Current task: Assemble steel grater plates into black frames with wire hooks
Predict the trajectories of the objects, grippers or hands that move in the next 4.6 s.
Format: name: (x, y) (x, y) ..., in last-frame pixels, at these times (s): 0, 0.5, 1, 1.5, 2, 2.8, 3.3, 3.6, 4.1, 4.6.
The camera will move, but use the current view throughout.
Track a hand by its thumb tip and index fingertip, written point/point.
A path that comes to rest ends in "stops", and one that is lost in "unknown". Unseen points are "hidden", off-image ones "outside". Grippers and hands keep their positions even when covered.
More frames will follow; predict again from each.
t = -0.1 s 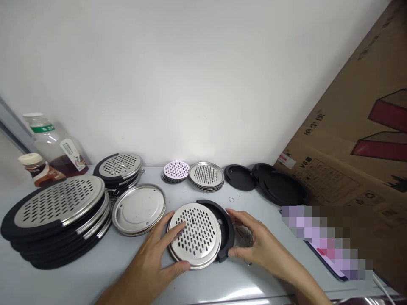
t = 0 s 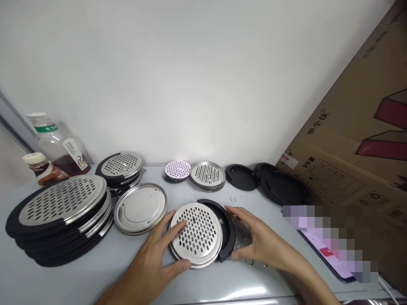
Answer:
round black frame: (221, 229) (218, 234) (216, 232) (215, 234) (212, 235) (203, 226) (199, 232) (199, 231) (199, 237) (199, 237)
wire snap hook: hidden hidden hidden hidden hidden hidden hidden hidden (239, 225) (230, 218)
left hand: (180, 255)/(184, 221) (178, 259)/(182, 219) (182, 257)/(182, 215) (182, 255)/(181, 213) (181, 260)/(177, 212) (178, 266)/(188, 223) (179, 267)/(191, 228) (181, 262)/(192, 229) (181, 258)/(192, 229) (182, 259)/(192, 230)
right hand: (233, 256)/(225, 206) (226, 269)/(220, 209) (224, 270)/(219, 207) (223, 272)/(219, 205) (216, 267)/(213, 223) (226, 227)/(220, 203) (219, 267)/(213, 210) (222, 260)/(213, 211) (247, 230)/(238, 223) (238, 222)/(229, 219)

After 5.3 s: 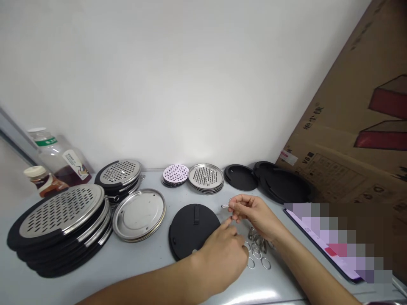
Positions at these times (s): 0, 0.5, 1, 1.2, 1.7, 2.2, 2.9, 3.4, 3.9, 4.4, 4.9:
wire snap hook: (226, 207) (226, 205) (228, 201) (217, 202) (203, 207) (198, 218) (197, 222) (199, 221) (201, 225) (198, 223) (199, 220)
metal split ring: (244, 252) (246, 253) (213, 219) (200, 205) (194, 207) (194, 217) (194, 222) (196, 221) (197, 223) (195, 221) (196, 218)
left hand: (241, 258)/(240, 259) (231, 255)/(243, 257) (236, 242)/(242, 247) (200, 205)/(204, 205) (192, 210)/(195, 200) (196, 216)/(195, 214) (195, 221)/(200, 221) (201, 229)/(210, 213) (199, 222)/(205, 219) (196, 218)/(199, 219) (196, 215)/(197, 217)
right hand: (229, 203)/(230, 208) (229, 201)/(230, 206) (231, 199)/(232, 203) (219, 202)/(222, 205) (205, 211)/(202, 205) (199, 221)/(195, 215) (199, 226)/(191, 226) (201, 220)/(200, 228) (203, 229)/(200, 227) (197, 227)/(193, 235) (200, 223)/(198, 235)

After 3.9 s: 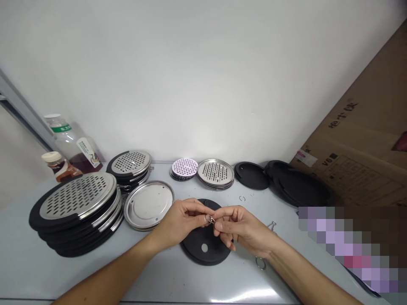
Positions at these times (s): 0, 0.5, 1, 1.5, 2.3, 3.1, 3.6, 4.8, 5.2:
wire snap hook: (213, 221) (209, 218) (210, 215) (209, 215) (208, 216) (209, 214) (214, 214) (219, 205) (220, 208)
metal split ring: (209, 219) (207, 216) (207, 214) (206, 213) (205, 214) (206, 209) (210, 212) (208, 202) (207, 203)
left hand: (211, 218)/(217, 215) (207, 213)/(210, 215) (208, 211)/(209, 213) (206, 212)/(211, 212) (200, 213)/(214, 211) (204, 205)/(209, 204) (207, 210)/(211, 209) (201, 203)/(207, 203) (200, 203)/(207, 203)
right hand: (216, 225)/(211, 223) (209, 223)/(204, 229) (212, 219)/(209, 230) (210, 219)/(208, 229) (208, 217)/(214, 235) (212, 218)/(217, 237) (211, 217)/(213, 210) (217, 204)/(211, 204) (217, 208)/(208, 207)

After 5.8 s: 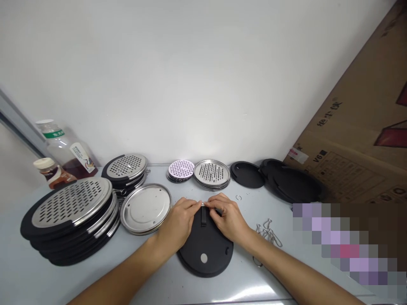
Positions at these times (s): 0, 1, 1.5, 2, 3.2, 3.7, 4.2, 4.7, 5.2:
round steel grater plate with base: hidden hidden hidden hidden (174, 188) (128, 159) stops
round black frame: (205, 241) (205, 244) (206, 241) (207, 245) (156, 201) (116, 163) stops
left hand: (194, 210)/(208, 204) (194, 212)/(206, 206) (198, 213)/(212, 210) (199, 212)/(210, 206) (169, 162)/(171, 156) (130, 144)/(132, 147) unknown
right hand: (213, 208)/(202, 208) (212, 209)/(200, 208) (213, 209)/(206, 212) (217, 207)/(210, 200) (226, 195)/(219, 194) (219, 201)/(214, 201) (214, 208)/(210, 207) (211, 225)/(205, 218) unknown

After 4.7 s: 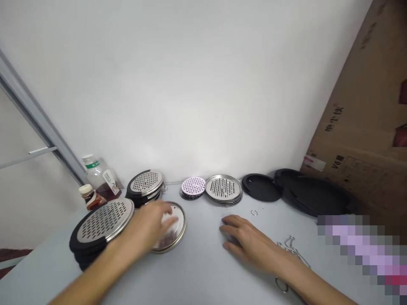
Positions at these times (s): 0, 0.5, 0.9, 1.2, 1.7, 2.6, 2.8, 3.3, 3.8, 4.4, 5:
round plain steel tray: (168, 225) (164, 220) (200, 226) (222, 243) (220, 246) stops
left hand: (174, 211)/(170, 210) (178, 231)/(178, 235) (211, 250)/(210, 260) (230, 270)/(235, 280) (202, 219)/(208, 216) (207, 225)/(208, 226) (206, 224)/(207, 228) (205, 220)/(203, 212) (206, 224)/(209, 221) (204, 224)/(207, 222) (203, 209)/(200, 194)

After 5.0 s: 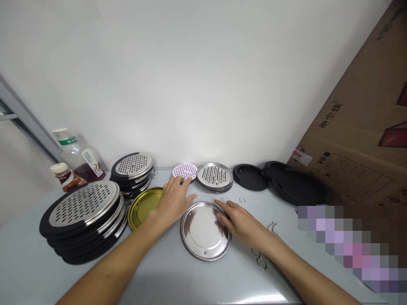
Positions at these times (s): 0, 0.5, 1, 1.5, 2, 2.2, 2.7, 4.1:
small lilac perforated disc: (185, 172) (186, 173) (202, 211) (208, 231) (207, 227) (207, 229) (207, 228) (204, 231)
left hand: (194, 194)/(192, 179) (189, 179)/(184, 168) (198, 233)/(201, 196) (204, 259)/(208, 218) (200, 243)/(206, 217) (195, 230)/(203, 211) (187, 218)/(192, 217) (183, 220)/(192, 223)
right hand: (220, 213)/(213, 202) (220, 212)/(215, 201) (225, 205)/(218, 197) (223, 209)/(217, 200) (224, 215)/(213, 204) (224, 214)/(214, 204) (222, 219)/(212, 209) (219, 246)/(211, 215)

